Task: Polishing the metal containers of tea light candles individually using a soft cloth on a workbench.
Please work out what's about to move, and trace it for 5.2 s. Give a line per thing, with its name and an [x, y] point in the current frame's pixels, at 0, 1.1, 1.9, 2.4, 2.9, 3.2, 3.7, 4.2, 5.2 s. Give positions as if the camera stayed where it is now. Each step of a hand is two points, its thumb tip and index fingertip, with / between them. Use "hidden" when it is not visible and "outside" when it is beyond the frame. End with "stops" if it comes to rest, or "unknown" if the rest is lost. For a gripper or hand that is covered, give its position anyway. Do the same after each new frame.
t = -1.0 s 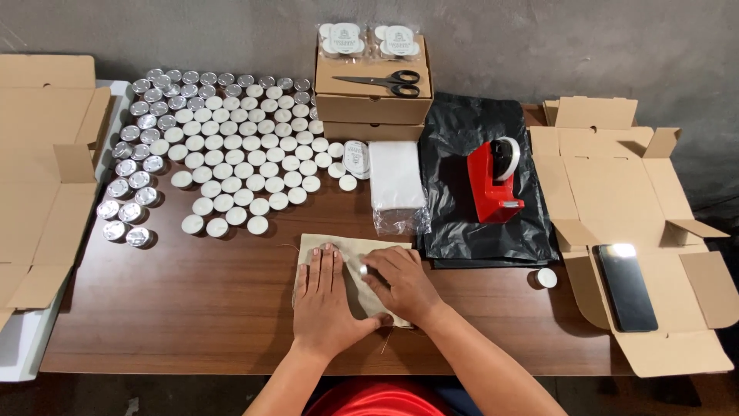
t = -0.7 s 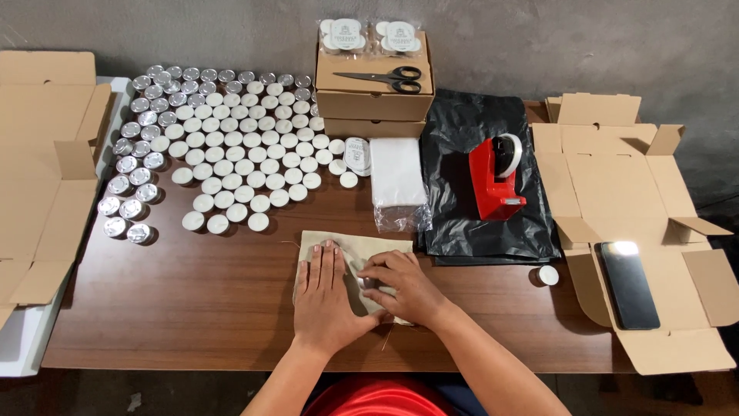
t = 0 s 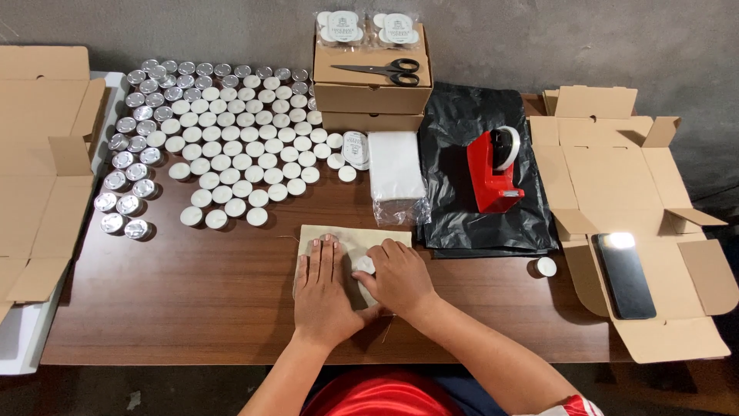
right hand: [355, 276]/[371, 257] [353, 273]/[370, 256] [363, 276]/[359, 254] [368, 271]/[368, 249] [371, 264]/[367, 251] [368, 287]/[366, 264] [367, 286]/[365, 264] [365, 277]/[363, 251] [363, 276]/[365, 247]

